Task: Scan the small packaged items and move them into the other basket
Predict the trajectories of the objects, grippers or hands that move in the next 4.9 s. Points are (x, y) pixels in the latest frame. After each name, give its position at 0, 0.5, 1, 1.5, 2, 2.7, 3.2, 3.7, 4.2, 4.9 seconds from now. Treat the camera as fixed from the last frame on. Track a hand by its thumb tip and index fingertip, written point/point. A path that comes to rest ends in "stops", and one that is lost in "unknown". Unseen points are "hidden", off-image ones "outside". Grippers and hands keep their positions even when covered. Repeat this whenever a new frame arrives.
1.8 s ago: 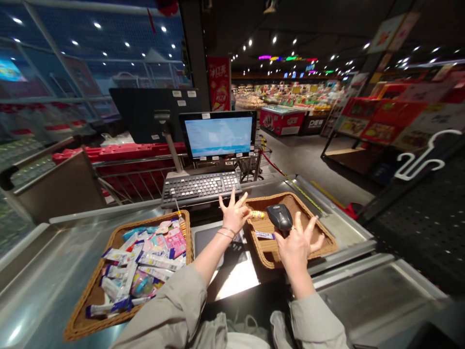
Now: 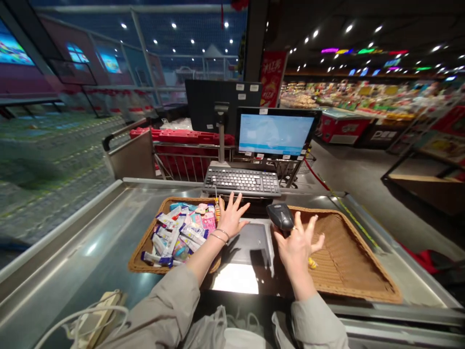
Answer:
black handheld barcode scanner: (280, 216) (256, 215) (248, 216) (247, 218) (241, 217) (226, 221) (227, 222) (228, 221) (244, 216) (273, 220)
white stick packet with purple ends: (195, 236) (195, 236) (195, 236) (202, 244) (198, 228) (207, 211) (209, 209) (212, 208) (224, 203) (250, 203)
left hand: (248, 222)/(249, 205) (214, 223)/(216, 209) (199, 246)/(204, 235) (201, 241)/(203, 234) (195, 227)/(196, 222) (203, 215)/(203, 210) (204, 213)/(203, 209) (207, 211)/(206, 207) (217, 207)/(215, 203) (243, 206)/(241, 202)
right hand: (280, 228)/(288, 219) (258, 228)/(262, 221) (249, 229)/(253, 224) (249, 230)/(252, 223) (244, 229)/(246, 224) (232, 234)/(231, 224) (232, 234)/(231, 226) (235, 233)/(234, 224) (249, 230)/(252, 215) (277, 233)/(281, 220)

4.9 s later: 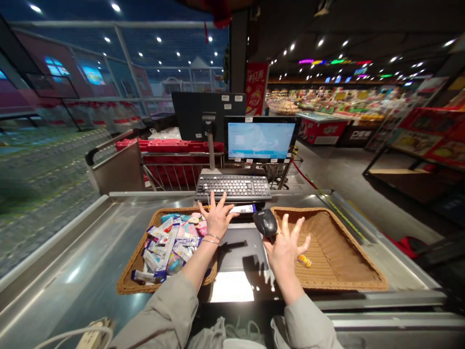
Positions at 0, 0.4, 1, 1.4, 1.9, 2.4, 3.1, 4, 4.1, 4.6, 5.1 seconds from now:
black handheld barcode scanner: (266, 223) (286, 225) (323, 234) (333, 240) (308, 230) (275, 220) (244, 220) (233, 222) stops
white stick packet with purple ends: (243, 208) (258, 210) (284, 226) (294, 246) stops
white stick packet with purple ends: (187, 241) (187, 241) (187, 241) (187, 241) (187, 241) (187, 241) (187, 241) (187, 241) (187, 241) (184, 238) (189, 231)
left hand: (236, 212)/(234, 207) (250, 212)/(250, 208) (279, 223)/(279, 219) (292, 226)/(299, 214) (272, 223)/(271, 206) (244, 223)/(240, 206) (206, 231)/(201, 216) (158, 245)/(178, 234) (161, 247)/(179, 238) (173, 243)/(174, 237) (180, 239)/(180, 229)
right hand: (271, 236)/(273, 222) (290, 238)/(294, 228) (323, 248)/(334, 241) (334, 254)/(343, 249) (309, 243)/(317, 237) (277, 234)/(282, 226) (247, 233)/(250, 227) (236, 234)/(240, 228) stops

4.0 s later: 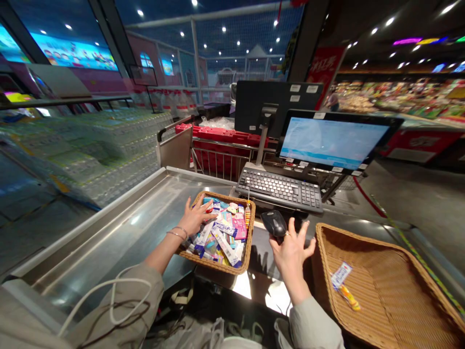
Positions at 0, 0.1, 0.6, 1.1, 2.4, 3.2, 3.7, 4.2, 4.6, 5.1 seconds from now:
black handheld barcode scanner: (274, 223) (273, 223) (276, 224) (276, 224) (280, 224) (278, 226) (275, 227) (275, 228) (276, 229) (288, 230)
white stick packet with purple ends: (223, 227) (223, 227) (221, 221) (226, 217) (235, 213) (254, 210) (258, 209) (260, 209) (263, 209) (272, 209)
left hand: (200, 221)/(217, 217) (202, 223)/(217, 220) (211, 223)/(213, 218) (217, 221)/(219, 213) (229, 215)/(228, 212) (245, 213)/(245, 208) (249, 212)/(248, 207) (251, 212)/(250, 207) (255, 212)/(253, 207) (261, 211)/(261, 207)
right hand: (276, 237)/(280, 231) (275, 237)/(278, 231) (278, 238)/(282, 232) (278, 238)/(281, 234) (283, 238)/(285, 233) (282, 240)/(282, 233) (280, 241)/(281, 232) (280, 241)/(280, 232) (282, 243)/(281, 235) (295, 247)/(299, 230)

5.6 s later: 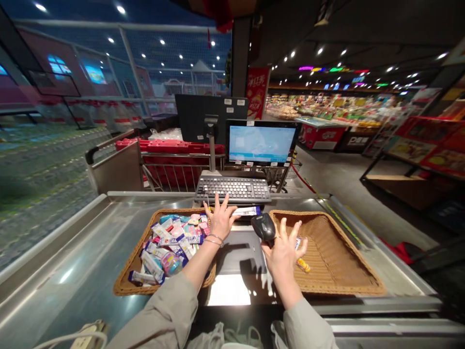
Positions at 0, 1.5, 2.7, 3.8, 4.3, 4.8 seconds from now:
black handheld barcode scanner: (264, 227) (325, 247) (258, 223) (238, 224) stops
white stick packet with purple ends: (246, 211) (298, 231) (296, 249) stops
left hand: (239, 215)/(236, 210) (292, 229)/(299, 223) (229, 224)/(230, 213) (201, 222)/(186, 216) (196, 222)/(186, 221) (195, 224)/(189, 221)
right hand: (268, 240)/(273, 225) (329, 263)/(335, 254) (260, 236)/(265, 226) (242, 235)/(245, 227) stops

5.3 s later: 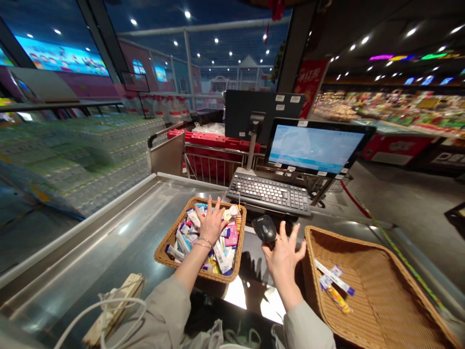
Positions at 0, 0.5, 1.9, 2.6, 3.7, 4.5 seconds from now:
black handheld barcode scanner: (264, 229) (264, 230) (262, 233) (270, 233) (309, 246) (359, 274)
small cream and pink candy packet: (231, 211) (244, 215) (252, 214) (258, 214) (292, 223) (332, 246)
left hand: (228, 221)/(226, 210) (239, 223)/(239, 209) (247, 222)/(248, 208) (252, 222)/(252, 208) (284, 231)/(285, 215) (319, 249)/(326, 235)
right hand: (269, 242)/(271, 232) (270, 244)/(271, 234) (269, 248)/(268, 238) (276, 249)/(281, 232) (312, 261)/(322, 248) (361, 293)/(374, 284)

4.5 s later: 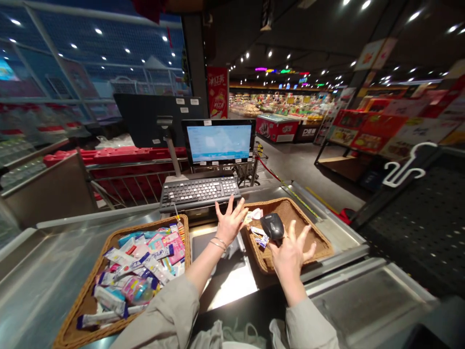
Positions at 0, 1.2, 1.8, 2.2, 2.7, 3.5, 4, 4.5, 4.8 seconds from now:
black handheld barcode scanner: (272, 226) (244, 220) (217, 224) (211, 226) (212, 229) (212, 230) (209, 229) (206, 230) (201, 234)
small cream and pink candy packet: (254, 215) hidden (260, 262) stops
white stick packet with purple ends: (158, 269) (158, 269) (158, 269) (158, 269) (158, 269) (158, 269) (143, 267) (147, 245) (149, 241)
left hand: (248, 222)/(249, 209) (213, 225)/(205, 209) (168, 248)/(166, 234) (160, 273)/(163, 260) (159, 281)/(167, 264) (158, 276)/(164, 268) (155, 264)/(157, 257) (161, 248)/(157, 243) (163, 244)/(161, 241)
right hand: (275, 238)/(280, 227) (246, 231)/(251, 220) (222, 236)/(225, 224) (216, 240)/(218, 228) (217, 241)/(219, 230) (216, 241)/(219, 231) (215, 241)/(216, 232) (212, 240)/(212, 232) (209, 244)/(207, 233)

